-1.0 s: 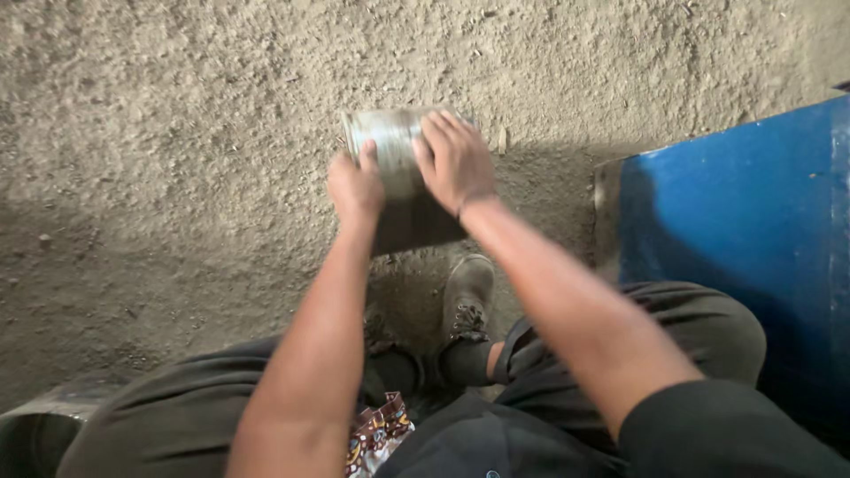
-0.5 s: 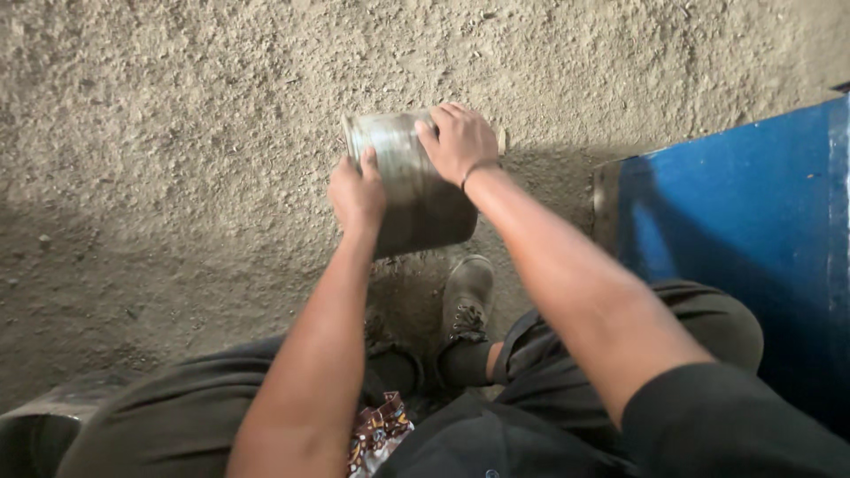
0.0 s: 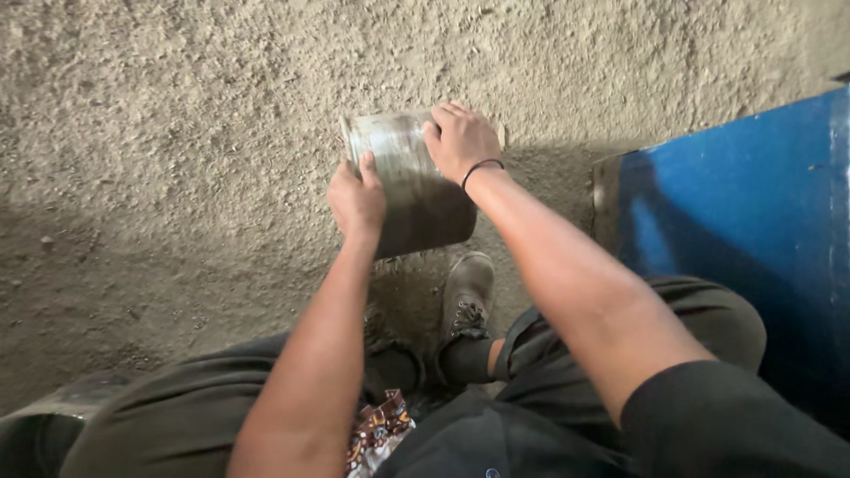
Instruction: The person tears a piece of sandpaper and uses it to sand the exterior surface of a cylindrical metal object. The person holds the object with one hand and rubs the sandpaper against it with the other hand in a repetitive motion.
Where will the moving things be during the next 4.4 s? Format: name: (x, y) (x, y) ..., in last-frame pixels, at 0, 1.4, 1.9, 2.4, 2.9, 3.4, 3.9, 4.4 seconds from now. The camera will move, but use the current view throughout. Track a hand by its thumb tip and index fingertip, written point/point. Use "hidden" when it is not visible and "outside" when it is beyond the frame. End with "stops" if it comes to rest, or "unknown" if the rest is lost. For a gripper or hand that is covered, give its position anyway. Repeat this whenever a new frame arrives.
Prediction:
dark sandpaper piece: hidden (465, 181) (416, 162) (409, 159) (416, 177) (409, 169) (411, 163) (438, 150)
left hand: (368, 154)/(361, 171) (365, 143)/(359, 164) (368, 154)/(370, 173) (362, 155)/(374, 167) (351, 156)/(376, 177) (342, 158)/(370, 171) (339, 158)/(370, 171) (351, 158)/(373, 184)
right hand: (430, 128)/(438, 124) (434, 201)/(440, 175) (386, 180)/(383, 156) (389, 189)/(379, 162) (392, 207)/(385, 176) (387, 200)/(379, 177) (390, 197)/(380, 170) (414, 174)/(411, 159)

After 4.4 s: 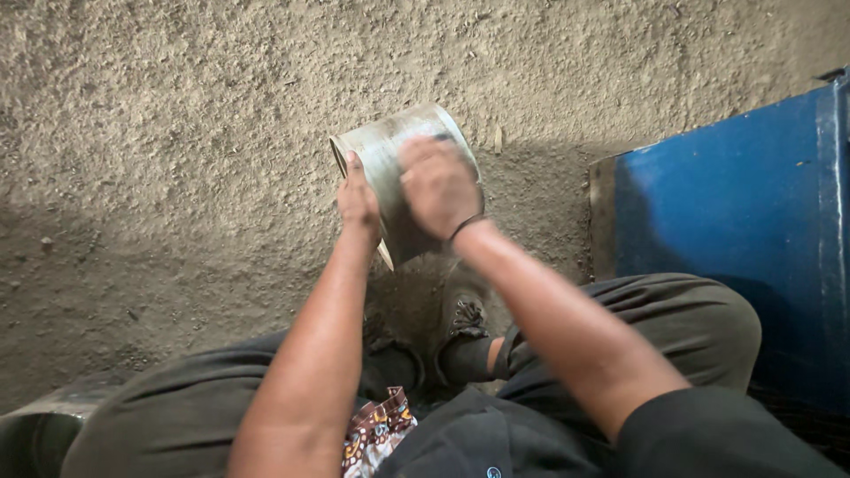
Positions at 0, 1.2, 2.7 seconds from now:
dark sandpaper piece: (437, 147) (405, 158) (409, 179)
right hand: (413, 171)/(411, 157) (377, 189)/(376, 165) (386, 212)/(379, 183)

